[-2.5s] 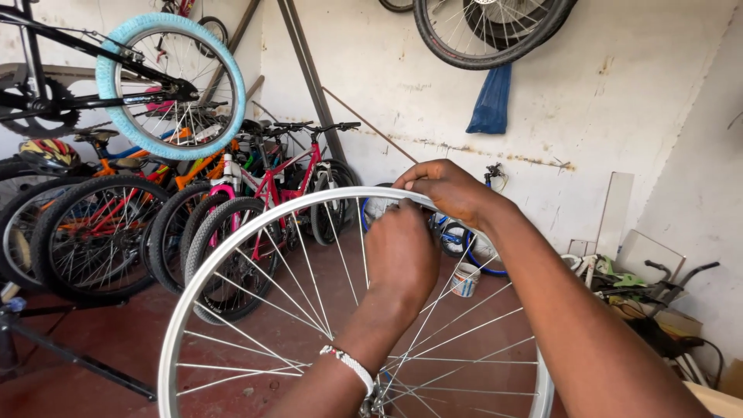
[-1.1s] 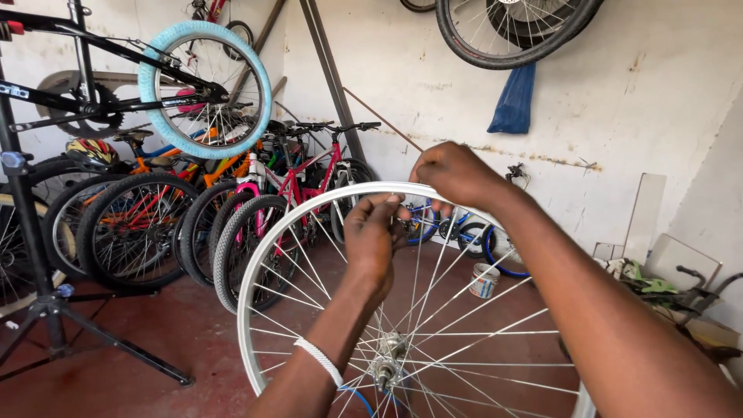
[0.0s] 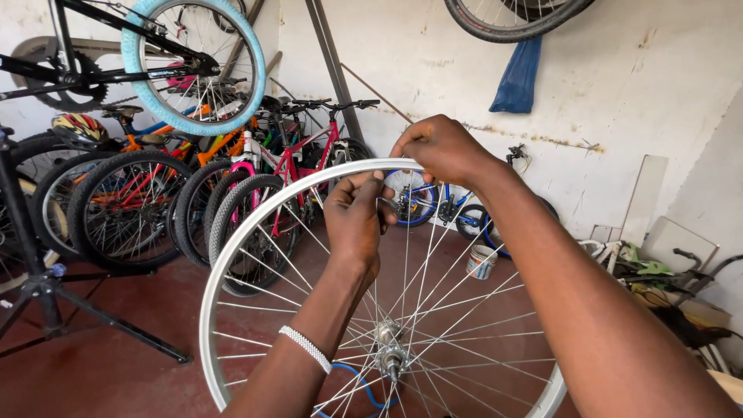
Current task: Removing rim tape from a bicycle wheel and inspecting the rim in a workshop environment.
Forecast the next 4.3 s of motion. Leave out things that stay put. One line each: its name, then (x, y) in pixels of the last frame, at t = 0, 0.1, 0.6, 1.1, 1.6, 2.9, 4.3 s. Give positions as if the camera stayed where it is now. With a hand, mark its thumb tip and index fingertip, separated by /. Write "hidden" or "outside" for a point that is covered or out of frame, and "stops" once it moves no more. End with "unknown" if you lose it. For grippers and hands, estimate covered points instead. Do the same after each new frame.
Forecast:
right hand: (414, 151)/(399, 157) (413, 152)/(398, 157) (411, 154)/(396, 159) (412, 154)/(395, 157) (407, 153)/(390, 157) (407, 154)/(390, 157) (383, 159)/(367, 151)

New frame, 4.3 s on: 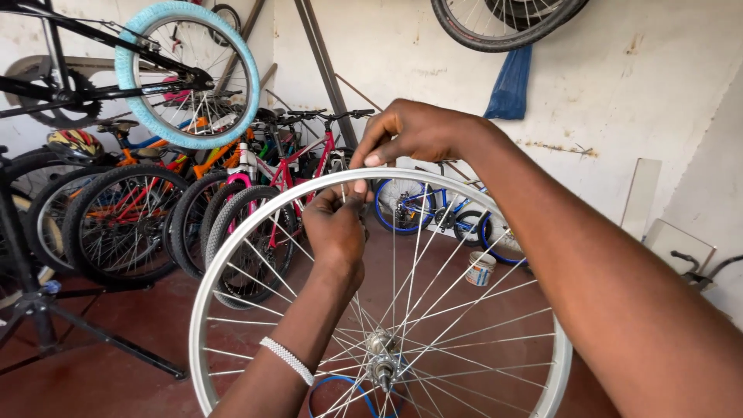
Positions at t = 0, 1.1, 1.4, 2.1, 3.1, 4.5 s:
left hand: (358, 187)/(362, 193) (400, 190)/(406, 191) (406, 191)/(398, 192) (391, 202)/(393, 180) (403, 188)/(401, 191) (414, 162)/(414, 182)
right hand: (369, 170)/(353, 162) (448, 128)/(449, 131) (445, 133)/(446, 131) (415, 126)/(425, 138) (394, 134)/(404, 150) (401, 134)/(405, 148)

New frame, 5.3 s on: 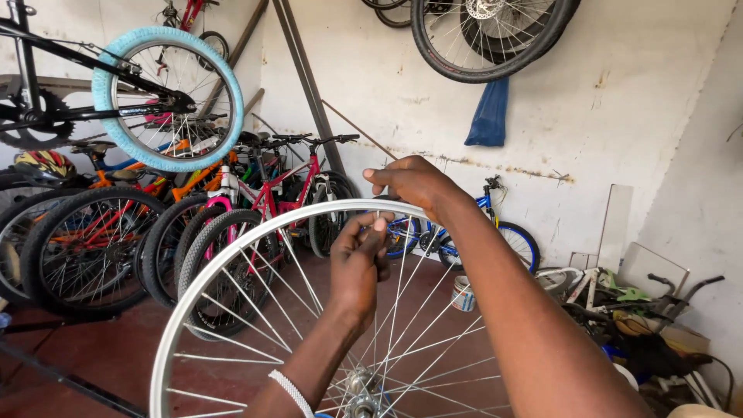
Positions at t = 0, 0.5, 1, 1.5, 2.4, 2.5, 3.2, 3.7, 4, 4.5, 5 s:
left hand: (377, 221)/(386, 218) (375, 214)/(386, 214) (386, 218)/(388, 219) (375, 216)/(391, 218) (380, 221)/(383, 222) (383, 222)/(377, 224) (369, 222)/(384, 217) (370, 225)/(389, 215) (371, 224)/(375, 222) (385, 216)/(383, 218) (396, 219)/(393, 222)
right hand: (371, 176)/(374, 194) (366, 180)/(373, 197) (369, 183)/(376, 198) (367, 181)/(373, 197) (365, 181)/(372, 197) (365, 182)/(371, 198) (358, 180)/(366, 201) (368, 179)/(372, 197) (364, 183)/(371, 199) (377, 190)/(373, 186) (395, 199)/(386, 195)

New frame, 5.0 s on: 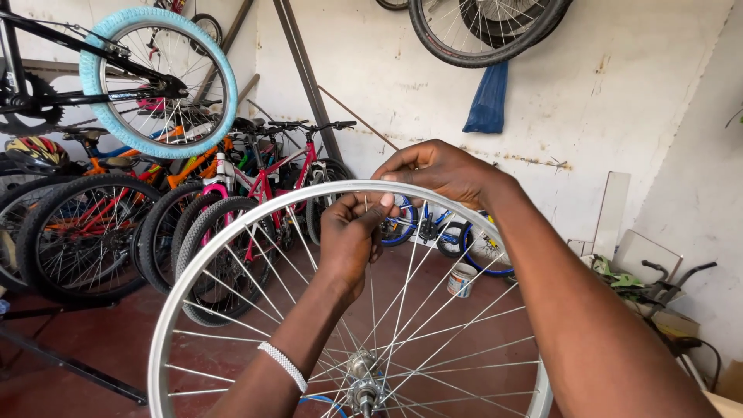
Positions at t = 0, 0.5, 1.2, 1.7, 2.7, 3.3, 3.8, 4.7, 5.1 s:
left hand: (388, 199)/(385, 202) (386, 200)/(386, 204) (362, 199)/(373, 198) (366, 216)/(323, 206) (405, 195)/(397, 196) (335, 197)/(352, 196) (357, 200)/(353, 203) (353, 199)/(356, 205) (354, 198)/(350, 206)
right hand: (387, 178)/(378, 174) (395, 176)/(377, 178) (386, 176)/(372, 179) (393, 142)/(397, 153) (405, 129)/(409, 142) (387, 162)/(395, 179) (393, 178)/(402, 190) (404, 181)/(397, 191) (405, 181)/(397, 191)

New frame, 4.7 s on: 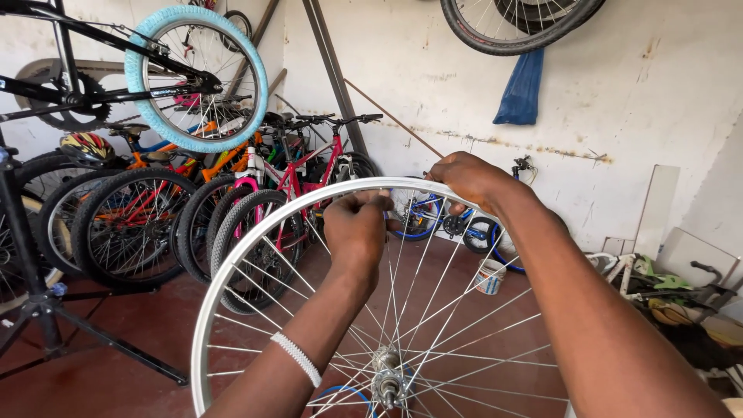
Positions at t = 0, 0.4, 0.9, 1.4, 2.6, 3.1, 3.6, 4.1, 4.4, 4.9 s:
left hand: (384, 195)/(387, 201) (385, 194)/(381, 202) (377, 198)/(391, 194) (367, 202)/(384, 198) (374, 200)/(385, 184) (371, 199)/(370, 185) (370, 194)/(363, 150) (370, 194)/(364, 154) (377, 198)/(361, 180) (382, 205)/(372, 198)
right hand: (434, 176)/(427, 187) (436, 177)/(427, 187) (435, 176)/(427, 187) (437, 174)/(429, 186) (440, 148)/(429, 178) (387, 198)/(380, 194) (379, 177)/(389, 175) (382, 183)/(392, 168) (383, 183)/(392, 169) (386, 185)/(400, 175)

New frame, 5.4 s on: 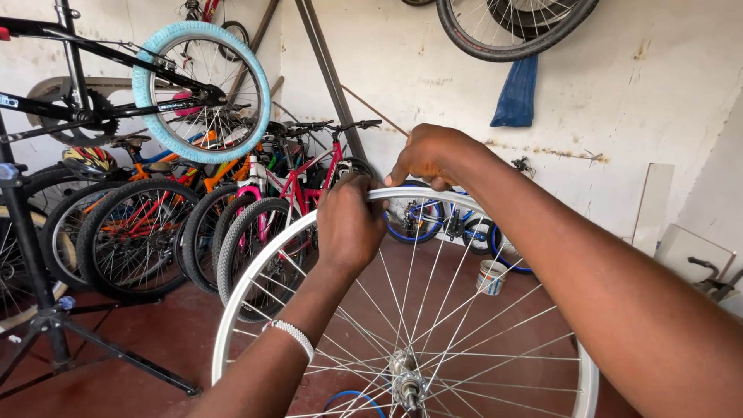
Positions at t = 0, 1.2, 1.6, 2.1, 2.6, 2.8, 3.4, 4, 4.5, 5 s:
left hand: (384, 205)/(380, 199) (367, 213)/(394, 191) (367, 209)/(390, 187) (362, 212)/(389, 185) (368, 214)/(392, 195) (380, 209)/(393, 198) (413, 204)/(407, 169) (429, 199)/(420, 157) (424, 203)/(402, 209) (404, 181)/(423, 180)
right hand: (391, 182)/(408, 169) (405, 188)/(417, 181) (402, 185)/(418, 172) (398, 185)/(413, 170) (411, 185)/(416, 185) (412, 187)/(419, 186) (429, 185)/(439, 181) (444, 176)/(447, 168) (478, 194)/(472, 195) (407, 210)/(418, 211)

